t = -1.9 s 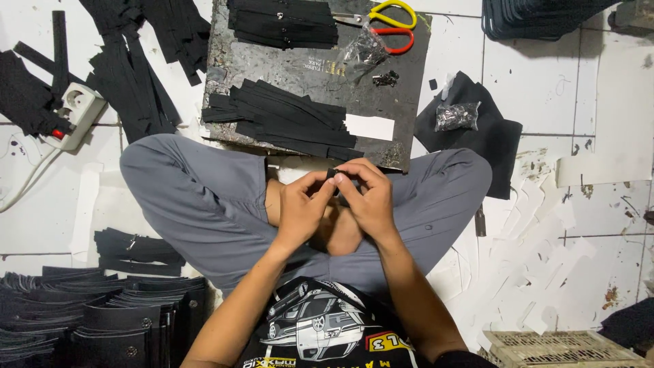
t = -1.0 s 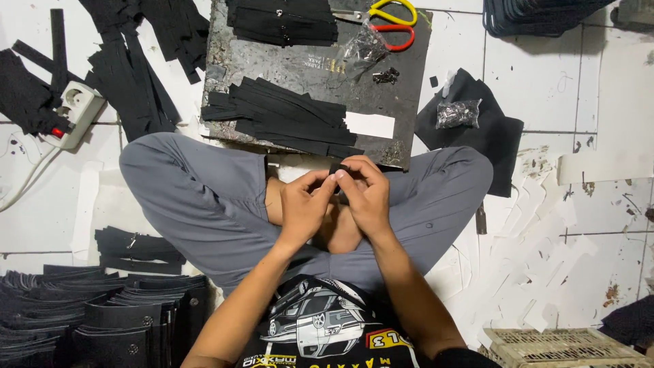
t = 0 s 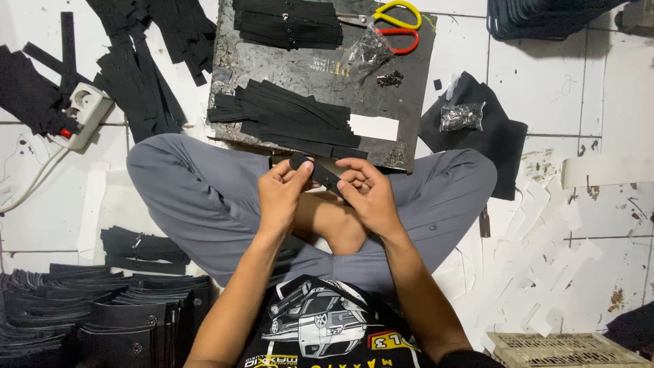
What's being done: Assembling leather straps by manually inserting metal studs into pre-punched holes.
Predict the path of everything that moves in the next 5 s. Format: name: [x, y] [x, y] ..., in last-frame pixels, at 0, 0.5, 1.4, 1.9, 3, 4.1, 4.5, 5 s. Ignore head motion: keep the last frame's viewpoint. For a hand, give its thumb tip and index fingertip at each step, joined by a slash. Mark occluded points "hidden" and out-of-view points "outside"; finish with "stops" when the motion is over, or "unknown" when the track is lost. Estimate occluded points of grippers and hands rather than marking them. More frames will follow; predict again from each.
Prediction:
black zipper strip: [321, 174] [321, 171] [315, 163] [310, 132] [287, 26] stops
black zipper strip: hidden hidden hidden hidden [301, 132] [342, 186] [339, 191] [350, 188]
left hand: [307, 166]/[307, 162] [320, 171]/[317, 175] [279, 160]/[280, 161] [266, 135]/[262, 131] [274, 131]/[279, 126] [341, 187]/[344, 192] [338, 177]/[340, 180] [339, 168]/[342, 167]
right hand: [340, 184]/[338, 163] [337, 180]/[333, 168] [353, 171]/[356, 154] [360, 133]/[366, 119] [325, 128]/[325, 118] [348, 178]/[347, 175] [342, 181]/[343, 176] [354, 175]/[354, 170]

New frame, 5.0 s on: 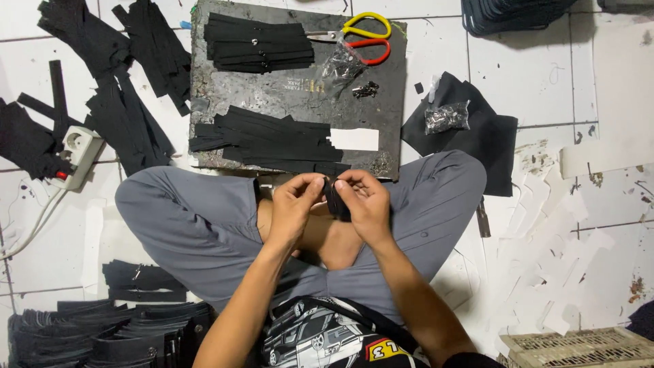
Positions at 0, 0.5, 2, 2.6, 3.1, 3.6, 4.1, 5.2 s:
black zipper strip: [335, 198] [342, 191] [348, 161] [333, 182] [311, 201] [306, 208] [309, 207] [312, 207]
small metal zipper slider: hidden hidden [359, 109] [357, 158] [323, 186] [327, 188] [322, 196] [320, 198]
left hand: [322, 180]/[326, 178] [338, 181]/[338, 175] [346, 152]/[348, 150] [315, 178]/[317, 173] [300, 195]/[302, 193] [306, 204]/[305, 203] stops
right hand: [338, 185]/[337, 180] [346, 176]/[346, 173] [364, 113]/[364, 107] [358, 159]/[350, 151] [328, 189]/[323, 178] [327, 192]/[328, 178] [326, 195]/[328, 187] [326, 199]/[325, 194]

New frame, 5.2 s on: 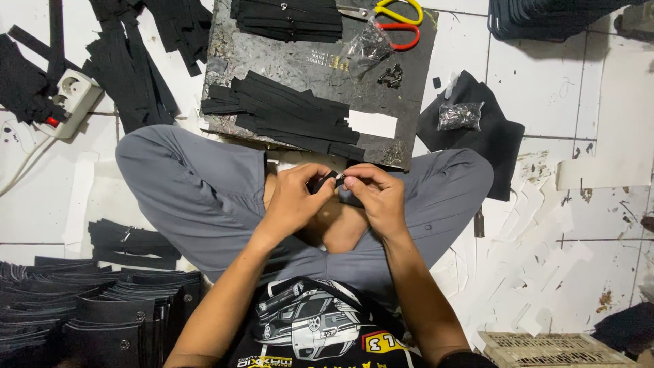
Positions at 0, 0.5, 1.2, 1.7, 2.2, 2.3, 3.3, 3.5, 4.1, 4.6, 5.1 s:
black zipper strip: [332, 185] [332, 185] [335, 183] [340, 186] [345, 185] [345, 185] [343, 180] stops
left hand: [332, 182]/[328, 182] [332, 182]/[330, 184] [337, 184]/[335, 184] [333, 179]/[332, 178] [333, 180]/[330, 180] [333, 181]/[331, 179] [337, 175]/[339, 170] [337, 176]/[339, 173] [333, 172]/[334, 169] [335, 175]/[338, 170] [337, 177]/[339, 176]
right hand: [347, 178]/[346, 173] [343, 181]/[341, 175] [345, 180]/[346, 169] [346, 178]/[344, 174] [344, 177]/[338, 174] [344, 177]/[338, 174] [341, 169]/[341, 165] [341, 170]/[341, 168] [344, 165]/[345, 164] [338, 167]/[339, 160] [340, 170]/[340, 168]

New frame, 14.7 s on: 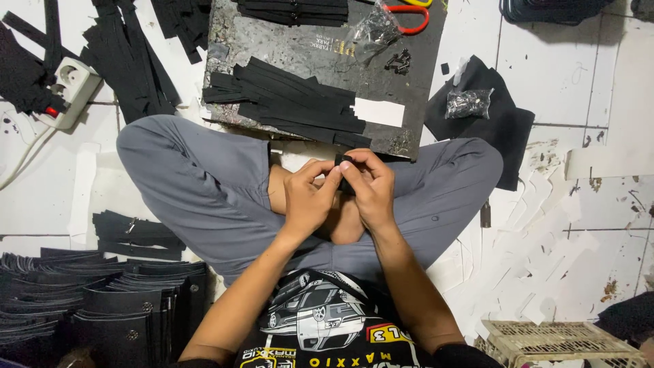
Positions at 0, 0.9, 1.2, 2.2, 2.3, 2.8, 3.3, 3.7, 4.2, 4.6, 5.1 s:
black zipper strip: [343, 173] [325, 159] [324, 159] [308, 148] [308, 149] [316, 153] [317, 152] [317, 152] [314, 139] [322, 129] [323, 73]
small metal zipper slider: hidden [328, 164] [323, 160] [306, 149] [307, 151] hidden hidden hidden [315, 140] [323, 129] [324, 76]
left hand: [339, 169]/[342, 170] [308, 151]/[308, 144] [315, 155]/[313, 153] [284, 150]/[282, 147] [288, 151]/[285, 154] [309, 154]/[305, 154] [312, 154]/[310, 153] [310, 150]/[307, 154] [278, 141]/[282, 146] [274, 127]/[279, 128] [267, 72]/[265, 73]
right hand: [341, 166]/[340, 166] [339, 172]/[335, 149] [334, 171]/[330, 159] [350, 159]/[347, 138] [354, 157]/[350, 135] [328, 162]/[331, 151] [329, 162]/[332, 160] [329, 163]/[331, 167] [363, 143]/[366, 124] [373, 131]/[381, 114] [374, 79]/[384, 68]

